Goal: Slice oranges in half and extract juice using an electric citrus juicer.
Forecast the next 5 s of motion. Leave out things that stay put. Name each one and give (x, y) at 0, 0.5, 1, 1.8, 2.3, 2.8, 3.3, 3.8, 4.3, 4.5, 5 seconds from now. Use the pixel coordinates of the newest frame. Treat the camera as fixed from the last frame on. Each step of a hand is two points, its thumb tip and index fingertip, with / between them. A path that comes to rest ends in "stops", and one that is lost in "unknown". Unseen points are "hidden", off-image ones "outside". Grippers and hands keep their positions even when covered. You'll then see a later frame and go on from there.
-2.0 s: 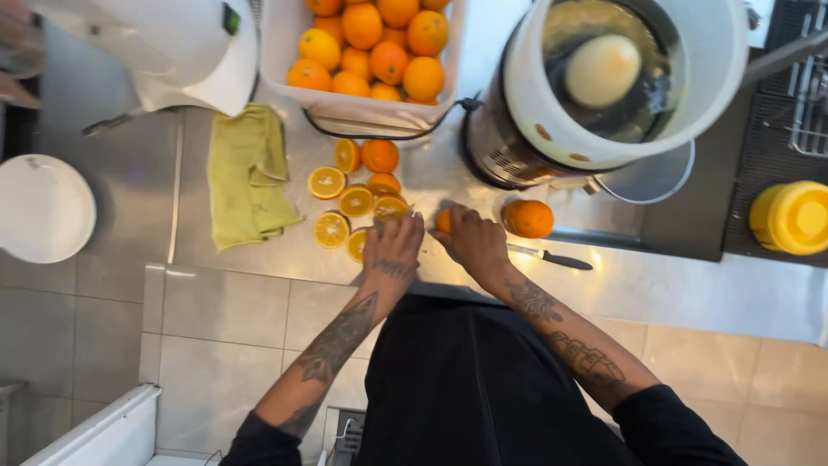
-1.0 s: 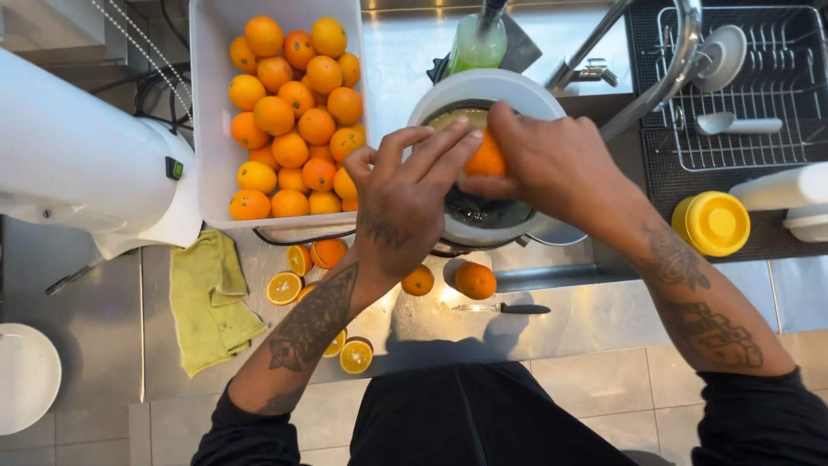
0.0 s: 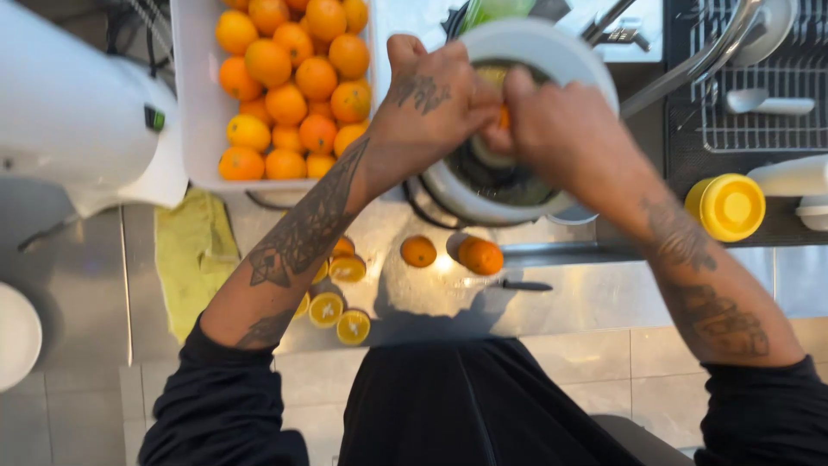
orange half: (502, 119) (406, 261) (411, 259) (418, 258) (418, 258) (418, 258) hidden hidden hidden hidden hidden
orange half: hidden (347, 276) (429, 308) (498, 139) (496, 128) (500, 165) (404, 266) (411, 266) (420, 266) stops
orange half: (353, 326) (353, 326) (353, 326) (353, 326) (353, 326) (353, 326) (399, 311) (501, 279) (506, 147) (513, 145) (453, 214)
left hand: (494, 116)/(490, 118) (366, 293)/(331, 266) (450, 337)/(408, 292) (483, 153)/(490, 121) (485, 127)/(473, 132) (435, 223)/(407, 171) (345, 349)/(360, 327) (508, 312)/(488, 277) (497, 141)/(509, 118) (506, 132)/(512, 126) (500, 122)/(495, 121)
right hand: (483, 125)/(527, 101) (400, 277)/(424, 255) (423, 329)/(432, 271) (471, 169)/(514, 124) (470, 157)/(516, 121) (470, 182)/(529, 153) (393, 283)/(417, 242) (473, 324)/(503, 248) (485, 167)/(522, 116) (485, 160)/(520, 116) (494, 141)/(531, 120)

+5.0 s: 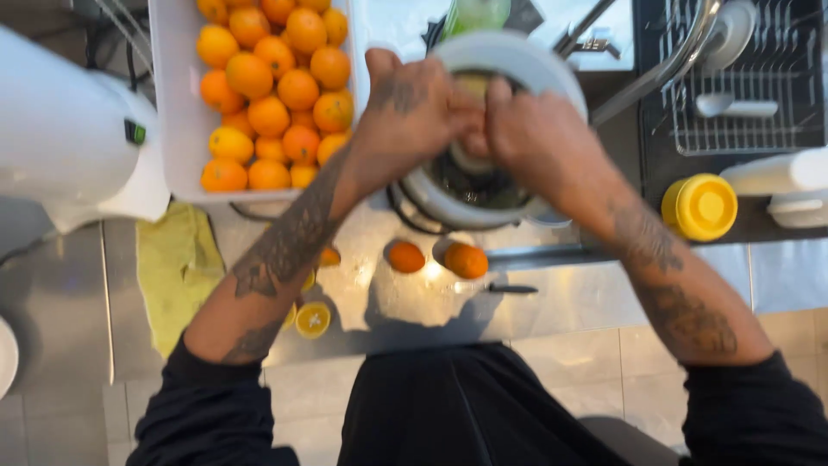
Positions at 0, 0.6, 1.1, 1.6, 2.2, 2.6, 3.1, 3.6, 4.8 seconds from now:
orange half: (439, 207) (403, 256) (406, 256) (408, 256) (408, 256) (408, 256) hidden hidden hidden
orange half: (312, 318) (360, 308) (420, 294) (484, 126) (476, 146) (481, 121) (398, 250) (410, 260) (410, 260)
orange half: (290, 313) (290, 313) (290, 313) (290, 313) (290, 313) (290, 313) (281, 314) (309, 336) (478, 130)
left hand: (478, 115)/(473, 115) (312, 336)/(329, 306) (424, 329)/(398, 294) (465, 139)/(478, 114) (463, 123)/(468, 122) (474, 113)/(472, 116) (303, 354)/(273, 317) (333, 356)/(297, 314) (471, 132)/(480, 111)
right hand: (474, 134)/(508, 114) (396, 275)/(416, 239) (410, 347)/(418, 282) (462, 151)/(516, 105) (461, 147)/(505, 105) (463, 123)/(506, 104) (379, 279)/(407, 261) (368, 324)/(393, 289) (461, 149)/(502, 107)

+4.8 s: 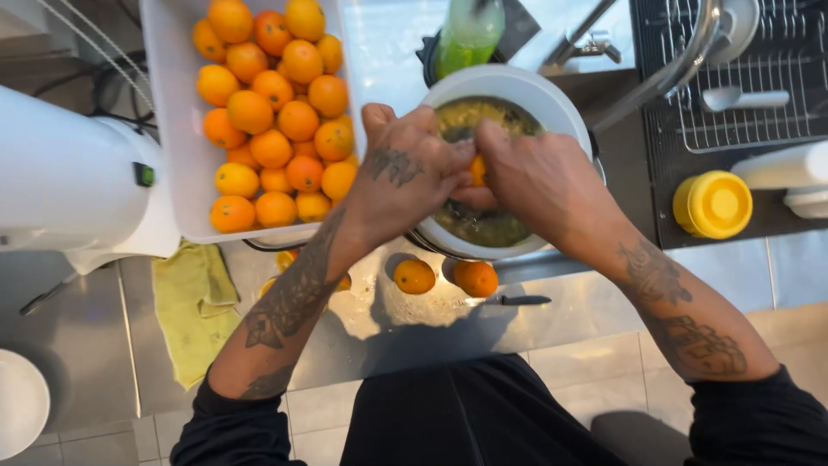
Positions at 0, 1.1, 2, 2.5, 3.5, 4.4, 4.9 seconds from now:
orange half: (477, 168) (415, 334) (421, 338) (421, 338) (421, 338) hidden hidden
orange half: hidden (315, 306) (492, 167) (480, 172) (430, 325) (423, 332) (423, 332)
orange half: (343, 282) (343, 282) (343, 282) (343, 282) (338, 293) (506, 221) (490, 167)
left hand: (470, 177)/(478, 155) (340, 318)/(289, 314) (448, 213)/(488, 171) (475, 185)/(484, 172) (368, 316)/(321, 305) (519, 328)/(483, 307) (488, 187)/(494, 165)
right hand: (461, 192)/(500, 149) (405, 356)/(429, 331) (471, 207)/(520, 161) (465, 207)/(504, 161) (418, 367)/(448, 342) (488, 312)/(533, 237) (474, 207)/(520, 163)

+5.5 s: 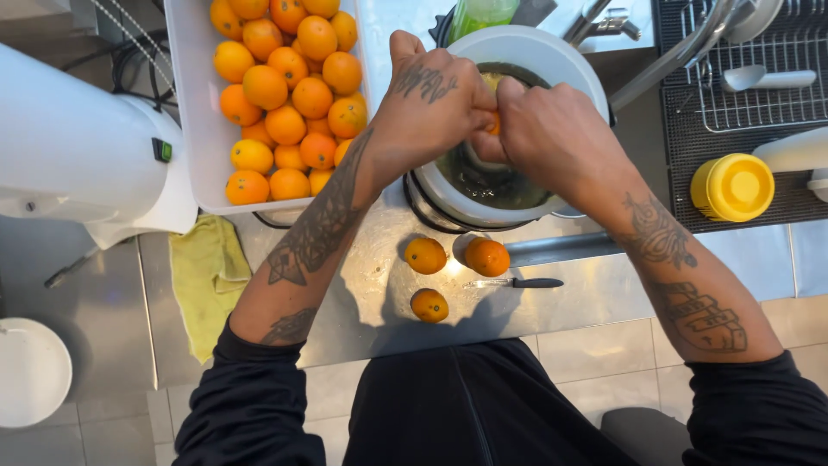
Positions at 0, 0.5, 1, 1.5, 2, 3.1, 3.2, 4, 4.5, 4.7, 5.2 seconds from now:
orange half: (494, 124) (448, 303) (407, 306) (376, 307) stops
orange half: (329, 247) (329, 247) (344, 257) (348, 286) (432, 277) (494, 128) (487, 122) (497, 125) (514, 250) (419, 323) (428, 319)
orange half: (288, 266) (288, 266) (288, 266) (288, 266) (288, 266) (288, 266) (288, 266) (287, 272) (286, 276) (286, 277) (357, 266)
left hand: (481, 114)/(484, 123) (352, 258)/(310, 223) (345, 266)/(327, 243) (356, 307)/(325, 282) (419, 334)/(428, 314) (410, 278)/(400, 253) (445, 196)/(441, 164) (484, 133)/(464, 123) (299, 227)/(274, 212) (303, 302)/(251, 275) (365, 320)/(330, 255)
right hand: (472, 135)/(520, 115) (440, 327)/(465, 294) (370, 296)/(384, 276) (339, 299)/(363, 274) (423, 300)/(419, 277) (470, 162)/(522, 106) (464, 155)/(516, 101) (472, 150)/(520, 114) (479, 268)/(518, 223) (411, 343)/(428, 309) (415, 332)/(429, 292)

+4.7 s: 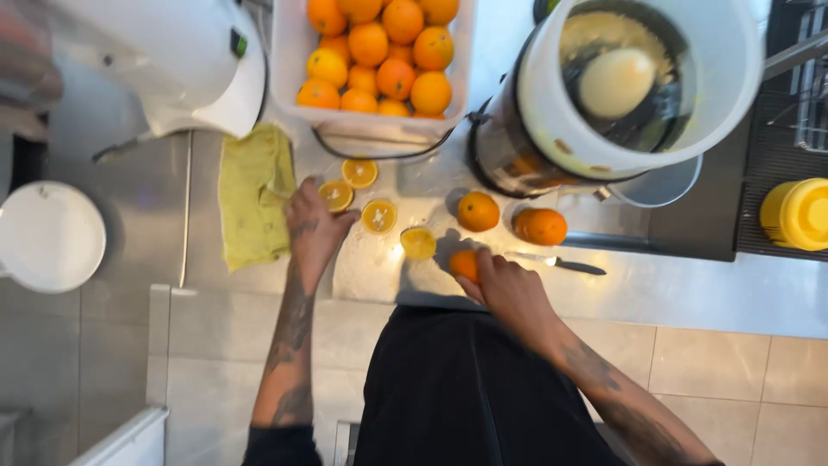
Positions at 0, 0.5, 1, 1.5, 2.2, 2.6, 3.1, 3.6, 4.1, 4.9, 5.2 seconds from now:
orange half: (335, 195) (431, 186) (647, 78) (622, 74) (616, 89) (538, 233) (467, 266) (472, 272) stops
orange half: (360, 171) (360, 171) (360, 171) (360, 171) (361, 171) (362, 170) (357, 187) (692, 103) (643, 94) (633, 88) (644, 152)
left hand: (354, 218)/(310, 179) (448, 229)/(429, 152) (615, 96)/(659, 20) (634, 44)/(647, 17) (633, 42)/(617, 48) (368, 167)/(347, 131) (375, 199)/(343, 170) (689, 165)/(738, 80) (639, 74)/(675, 36) (635, 63)/(634, 56) (492, 126)/(455, 92)
right hand: (459, 279)/(482, 251) (496, 253)/(515, 218) (625, 105)/(702, 35) (601, 77)/(664, 26) (604, 78)/(671, 53) (518, 251)/(569, 215) (457, 281)/(485, 257) (659, 148)/(728, 74) (623, 107)/(688, 56) (619, 89)/(679, 61) (604, 163)/(684, 130)

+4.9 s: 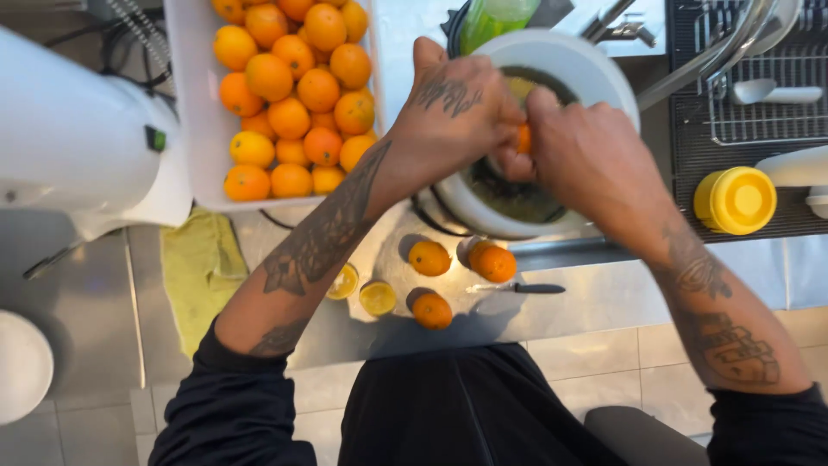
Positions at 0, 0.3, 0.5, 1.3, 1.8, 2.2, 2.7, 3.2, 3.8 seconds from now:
orange half: (376, 298) (376, 298) (376, 298) (376, 298) (376, 298) (376, 298) (376, 298) (380, 278) (438, 308)
orange half: (523, 137) (538, 202) (435, 307) (427, 301) (427, 301) (427, 301) (427, 301) hidden hidden
orange half: (343, 281) (337, 280) (333, 279) (540, 190) (514, 137) (525, 130) (529, 89) (421, 306) hidden
left hand: (510, 128)/(509, 120) (393, 209)/(347, 192) (352, 293)/(309, 262) (537, 254)/(519, 233) (500, 143)/(508, 97) (511, 118)/(517, 110) (510, 124)/(515, 95) (378, 313)/(383, 277) (451, 339)/(441, 309)
right hand: (506, 147)/(550, 117) (497, 229)/(559, 188) (425, 334)/(452, 304) (511, 251)/(560, 165) (492, 161)/(537, 113) (498, 154)/(548, 111) (505, 129)/(561, 93) (418, 334)/(431, 289) (442, 337)/(447, 292)

